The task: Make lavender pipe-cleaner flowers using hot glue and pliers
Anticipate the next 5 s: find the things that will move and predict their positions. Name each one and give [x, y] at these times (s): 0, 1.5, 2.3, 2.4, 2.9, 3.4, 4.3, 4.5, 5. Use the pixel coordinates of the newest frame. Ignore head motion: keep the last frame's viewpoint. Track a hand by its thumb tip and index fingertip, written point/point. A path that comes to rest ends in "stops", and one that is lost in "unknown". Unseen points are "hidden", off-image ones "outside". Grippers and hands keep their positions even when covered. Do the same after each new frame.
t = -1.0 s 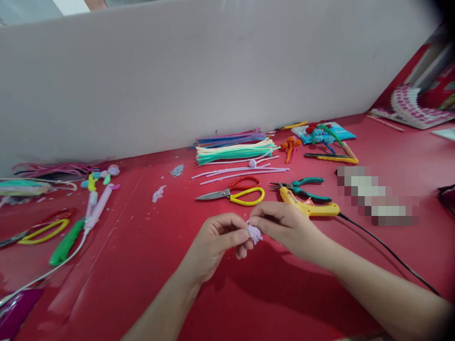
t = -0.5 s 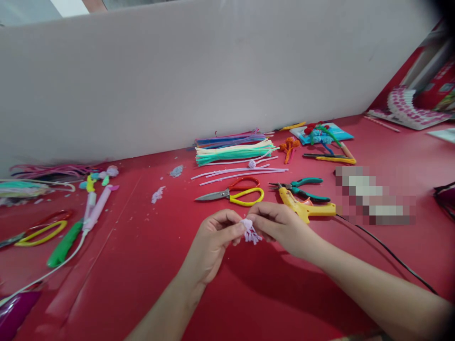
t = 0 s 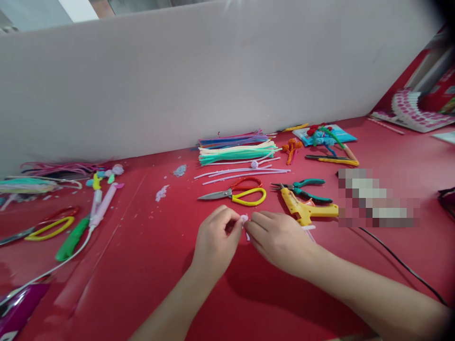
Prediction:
lavender pipe cleaner with coiled bud: [244, 219] [250, 223] [248, 227] [249, 227] [248, 215] [242, 213] [247, 220] [246, 223] [246, 217]
left hand: [241, 219]/[239, 230] [247, 222]/[243, 229] [244, 233]/[248, 243] [249, 233]/[253, 240] [243, 216]/[243, 223] [239, 211]/[237, 218] [251, 222]/[249, 223] [251, 221]/[245, 227] [241, 222]/[250, 222]
right hand: [252, 230]/[249, 237] [253, 220]/[254, 230] [252, 227]/[255, 234] [252, 224]/[256, 234] [248, 217]/[253, 236] [253, 227]/[257, 239] [250, 222]/[256, 227] [249, 222]/[254, 228] [251, 216]/[253, 222]

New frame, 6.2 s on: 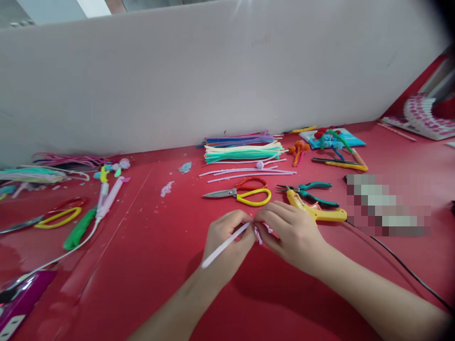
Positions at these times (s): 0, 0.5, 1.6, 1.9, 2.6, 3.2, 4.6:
left hand: [254, 227]/[258, 232] [255, 225]/[256, 231] [254, 230]/[261, 242] [252, 231]/[258, 246] [260, 228]/[258, 232] [253, 234]/[258, 229] [245, 209]/[250, 205]
right hand: [261, 226]/[256, 228] [260, 233]/[260, 238] [255, 226]/[262, 229] [256, 226]/[262, 227] [262, 228]/[265, 230] [252, 240]/[243, 230] [264, 213]/[260, 216]

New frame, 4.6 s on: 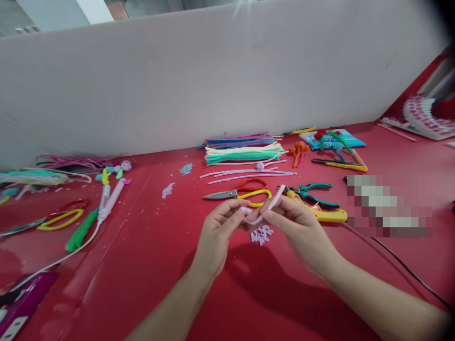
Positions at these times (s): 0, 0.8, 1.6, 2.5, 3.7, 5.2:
left hand: [246, 211]/[250, 206] [250, 215]/[248, 211] [252, 220]/[250, 215] [259, 222]/[259, 221] [253, 217]/[252, 218] [250, 223]/[254, 225]
right hand: [265, 214]/[260, 217] [271, 217]/[271, 217] [257, 221]/[259, 218] [257, 219]/[262, 223] [262, 219]/[270, 234] [256, 224]/[259, 233]

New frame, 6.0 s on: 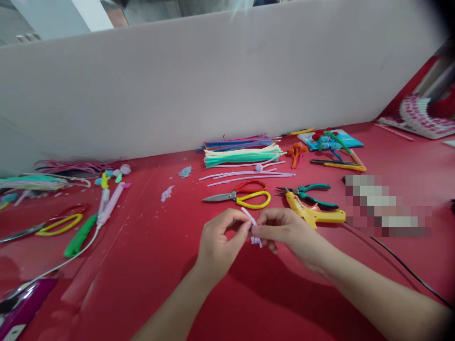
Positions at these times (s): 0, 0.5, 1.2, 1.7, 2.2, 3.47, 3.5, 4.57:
lavender pipe cleaner with coiled bud: [254, 225] [264, 239] [259, 241] [245, 230] [250, 227] [246, 214] [246, 214] [228, 207]
left hand: [246, 224]/[250, 226] [260, 237]/[262, 239] [259, 237]/[258, 236] [243, 230]/[242, 228] [250, 225]/[254, 224] [249, 219]/[251, 215] [249, 218]/[251, 216] [229, 203]/[232, 206]
right hand: [250, 231]/[258, 237] [257, 224]/[261, 231] [262, 231]/[263, 234] [270, 212]/[265, 216] [257, 229]/[259, 230] [255, 230]/[256, 234] [254, 230]/[254, 234] [247, 267]/[233, 262]

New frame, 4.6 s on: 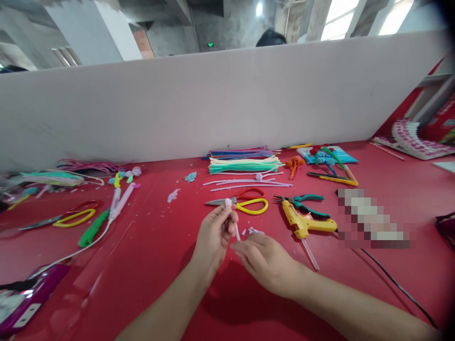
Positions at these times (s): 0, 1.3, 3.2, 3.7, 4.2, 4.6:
lavender pipe cleaner with coiled bud: [230, 207] [233, 203] [236, 204] [237, 204] [245, 215] [250, 220]
left hand: [230, 204]/[233, 207] [238, 208]/[239, 206] [239, 210]/[241, 210] [240, 210]/[242, 210] [246, 215]/[245, 224] [250, 221]/[247, 231]

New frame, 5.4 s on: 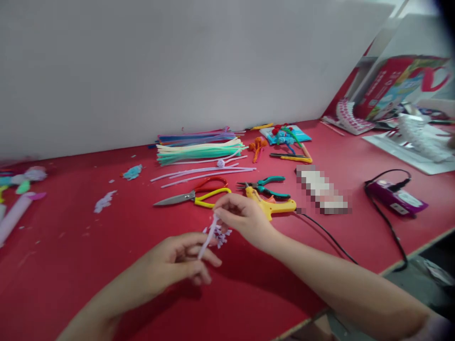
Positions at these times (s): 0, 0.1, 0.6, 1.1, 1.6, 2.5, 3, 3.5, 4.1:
lavender pipe cleaner with coiled bud: [215, 223] [215, 225] [200, 237] [208, 242] [207, 241] [208, 241] [206, 238] [205, 239] [185, 226]
left hand: [208, 260]/[217, 248] [212, 253]/[221, 245] [204, 240]/[205, 254] [207, 249]/[206, 261] [205, 241]/[205, 255] [206, 239]/[206, 253] [205, 239]/[211, 248] [206, 237]/[206, 250] [188, 226]/[191, 229]
right hand: [216, 212]/[217, 214] [215, 217]/[216, 219] [210, 245]/[198, 242] [217, 245]/[210, 250] [211, 248]/[201, 244] [211, 246]/[205, 244] [209, 240]/[205, 241] [209, 238]/[204, 239] [275, 210]/[265, 210]

